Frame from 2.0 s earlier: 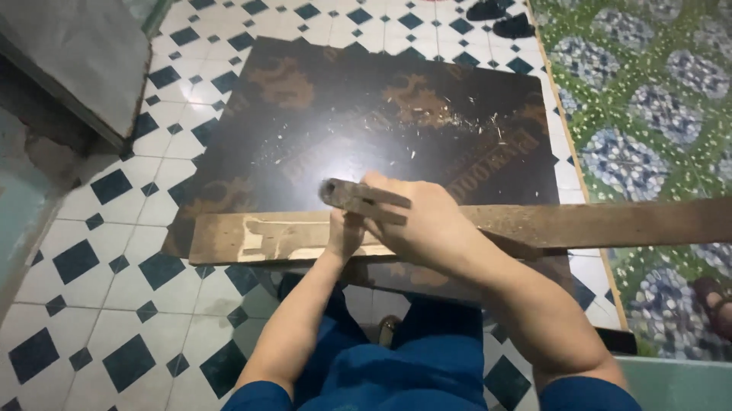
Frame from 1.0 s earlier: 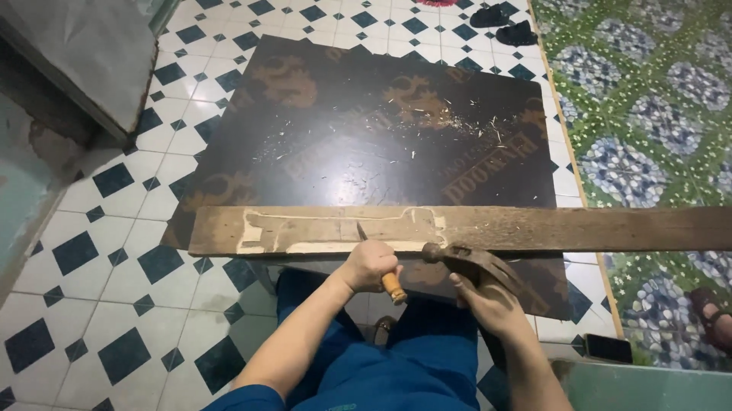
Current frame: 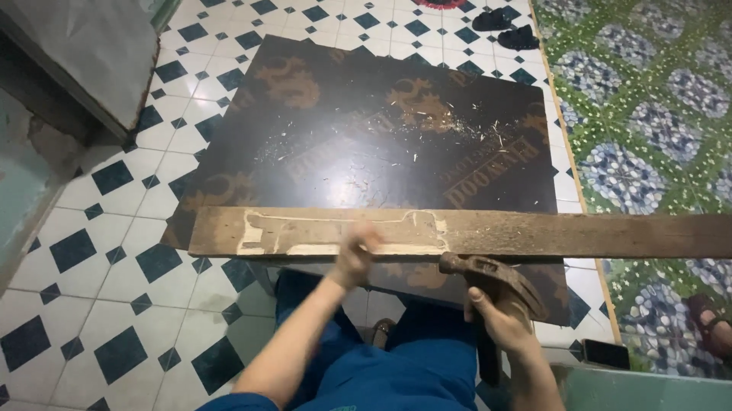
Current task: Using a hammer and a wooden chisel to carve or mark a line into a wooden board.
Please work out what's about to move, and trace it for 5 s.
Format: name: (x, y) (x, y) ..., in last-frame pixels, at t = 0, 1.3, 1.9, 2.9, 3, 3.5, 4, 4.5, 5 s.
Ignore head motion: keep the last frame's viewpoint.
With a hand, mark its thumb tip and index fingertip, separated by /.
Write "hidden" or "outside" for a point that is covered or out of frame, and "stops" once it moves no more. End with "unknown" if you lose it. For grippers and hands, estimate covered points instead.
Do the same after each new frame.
claw hammer: (494, 290) (439, 309) (479, 288) (472, 301) (472, 300) (469, 302) (462, 278) (412, 246) (453, 228)
wooden-handled chisel: (365, 242) (385, 249) (331, 200) (338, 228) (339, 228) (341, 228) (347, 231) (331, 206) (315, 181)
left hand: (373, 240)/(378, 248) (401, 251)/(397, 251) (350, 196)/(348, 202) (358, 224)/(358, 224) (360, 225)/(361, 225) (361, 225)/(359, 227) (366, 226)/(366, 228) (372, 232)/(380, 231) (310, 163)/(316, 181)
right hand: (469, 291)/(464, 291) (420, 305)/(424, 284) (457, 290)/(454, 309) (452, 304)/(452, 328) (452, 303)/(453, 331) (448, 304)/(451, 334) (441, 283)/(443, 296) (385, 250)/(393, 237) (421, 245)/(436, 260)

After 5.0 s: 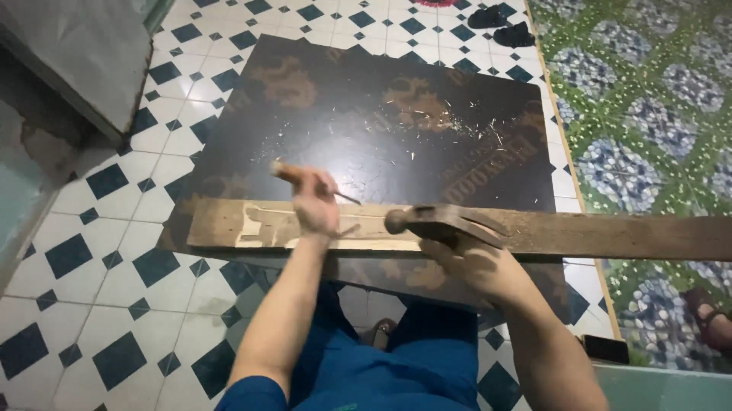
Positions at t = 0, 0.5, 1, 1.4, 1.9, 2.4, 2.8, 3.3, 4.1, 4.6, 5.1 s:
claw hammer: (452, 228) (456, 242) (436, 208) (396, 169) (415, 191) (449, 246) (472, 249) (470, 258) (430, 184) (398, 118) (393, 156)
wooden-handled chisel: (311, 183) (338, 192) (353, 199) (360, 207) (362, 209) (332, 184) (331, 157) (342, 185) (361, 188) stops
left hand: (306, 164)/(312, 182) (326, 185)/(352, 192) (352, 203)/(364, 208) (342, 212)/(363, 215) (335, 218)/(365, 213) (281, 180)/(336, 181) (344, 147)/(346, 167) (354, 176)/(353, 189) (375, 182)/(371, 191) (380, 183)/(373, 185) (382, 188)/(375, 190)
right hand: (420, 246)/(435, 261) (429, 252)/(450, 281) (406, 207)/(407, 203) (373, 182)/(358, 168) (361, 198)/(378, 198) (411, 258)/(412, 245) (455, 270)/(465, 268) (446, 263)/(460, 278) (405, 203)/(412, 193) (360, 140)/(365, 132) (378, 177)/(399, 181)

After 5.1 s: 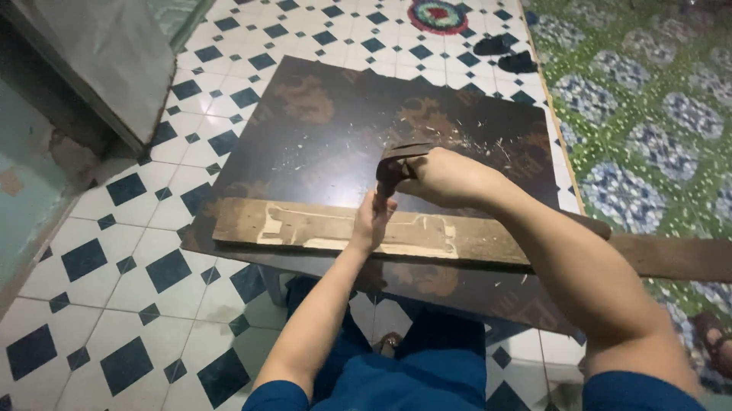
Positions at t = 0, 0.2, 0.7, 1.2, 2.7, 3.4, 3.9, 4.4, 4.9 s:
claw hammer: (412, 167) (407, 178) (475, 222) (492, 245) (465, 239) (419, 190) (459, 228) (456, 234) (456, 235)
wooden-handled chisel: (379, 200) (381, 206) (365, 161) (361, 206) (357, 216) (378, 214) (334, 211) (349, 222) (349, 223)
left hand: (397, 199)/(388, 203) (399, 200)/(392, 203) (388, 172)/(371, 133) (381, 209)/(374, 211) (377, 213)/(372, 220) (399, 216)/(388, 214) (335, 189)/(328, 204) (368, 212)/(361, 226) (367, 210)/(362, 224)
right hand: (398, 185)/(417, 190) (378, 189)/(395, 186) (456, 241)/(463, 226) (472, 258)/(493, 284) (438, 249)/(448, 251) (403, 202)/(408, 197) (431, 233)/(438, 229) (433, 247)/(434, 229) (436, 248)/(439, 236)

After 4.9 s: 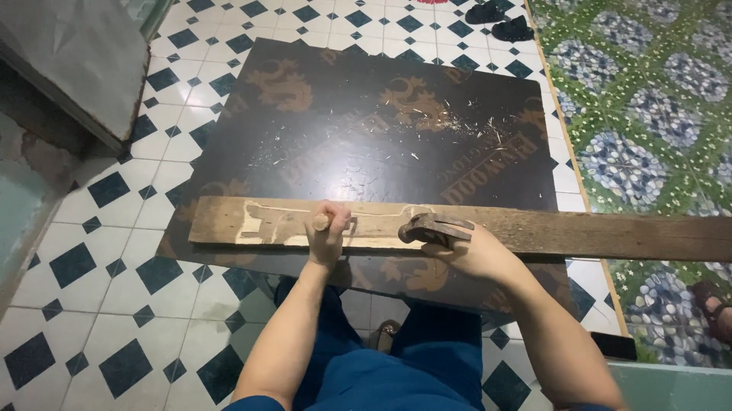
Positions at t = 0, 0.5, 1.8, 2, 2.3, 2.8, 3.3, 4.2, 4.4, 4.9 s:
claw hammer: (439, 232) (441, 235) (395, 210) (396, 210) (390, 204) (397, 200) (435, 208) (519, 259) (508, 253) (501, 251)
wooden-handled chisel: (328, 221) (333, 223) (342, 222) (341, 222) (349, 217) (370, 214) (390, 212) (398, 237) stops
left hand: (346, 206)/(342, 222) (358, 209)/(352, 223) (364, 208)/(353, 217) (364, 207)/(354, 217) (375, 204)/(363, 207) (376, 205)/(362, 204) (398, 224)/(395, 208) (438, 242)/(416, 243) (428, 244)/(415, 244) (424, 247)/(417, 240)
right hand: (418, 248)/(422, 232) (419, 249)/(423, 235) (362, 215)/(383, 214) (363, 217)/(386, 216) (364, 210)/(376, 209) (366, 212)/(381, 206) (419, 236)/(420, 223) (502, 259)/(501, 256) (490, 257)/(493, 283) (483, 255)/(489, 283)

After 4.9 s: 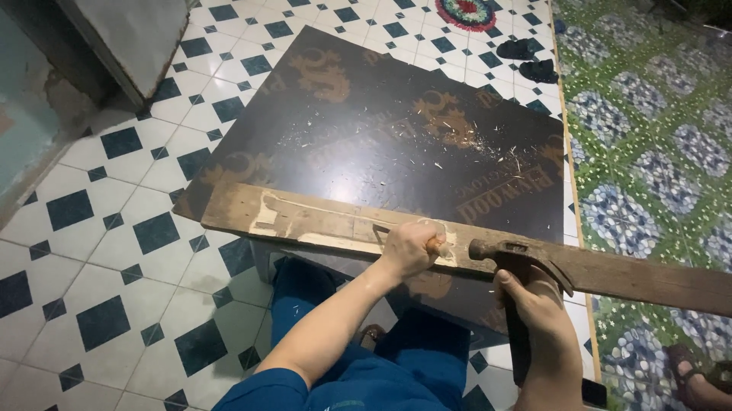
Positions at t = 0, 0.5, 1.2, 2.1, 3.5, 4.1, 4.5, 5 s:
claw hammer: (517, 269) (510, 260) (473, 259) (474, 271) (427, 226) (471, 256) (468, 258) (478, 243)
wooden-handled chisel: (416, 241) (410, 231) (341, 214) (347, 231) hidden (352, 200) (350, 209) (349, 232)
left hand: (446, 251)/(436, 245) (424, 227)/(415, 233) (352, 197)/(349, 219) (376, 219)/(367, 232) (391, 201)/(375, 217) (375, 193)/(366, 209) (375, 198)/(366, 214) (374, 216)/(362, 235)
right hand: (499, 270)/(499, 298) (479, 255)/(488, 271) (450, 272)/(452, 256) (450, 275)/(464, 297) (416, 236)/(415, 234) (454, 268)/(458, 261) (455, 262)/(460, 260) (453, 248)/(455, 238)

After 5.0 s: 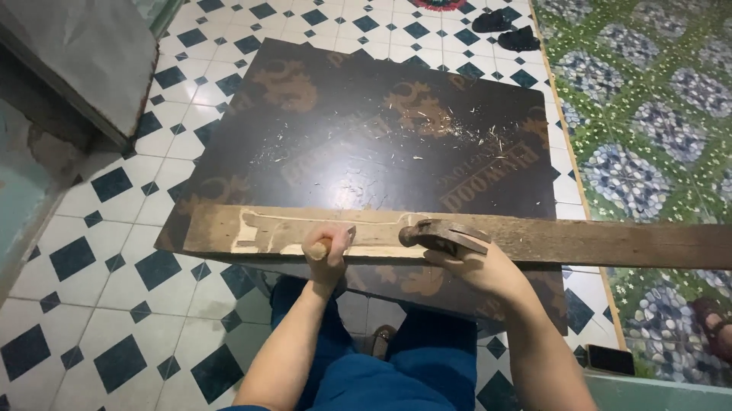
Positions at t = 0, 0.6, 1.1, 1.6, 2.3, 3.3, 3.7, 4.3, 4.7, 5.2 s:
claw hammer: (448, 241) (407, 231) (406, 231) (405, 232) (387, 209) (395, 207) (444, 198) (435, 206) (424, 202) (400, 154)
wooden-handled chisel: (324, 245) (325, 243) (319, 248) (324, 245) hidden hidden (336, 182) (344, 180) stops
left hand: (347, 225)/(338, 246) (349, 222)/(343, 239) (341, 225)/(336, 244) (349, 223)/(342, 241) (364, 203)/(353, 219) (359, 195)/(355, 210) (360, 181)/(335, 168) (366, 169)/(348, 174) (365, 173)/(347, 177) (366, 176)/(348, 176)
right hand: (422, 251)/(426, 239) (382, 245)/(396, 240) (387, 240)/(397, 240) (383, 240)/(393, 238) (361, 216)/(374, 210) (379, 221)/(388, 216) (411, 211)/(432, 241) (403, 216)/(420, 233) (392, 211)/(408, 224) (377, 175)/(386, 174)

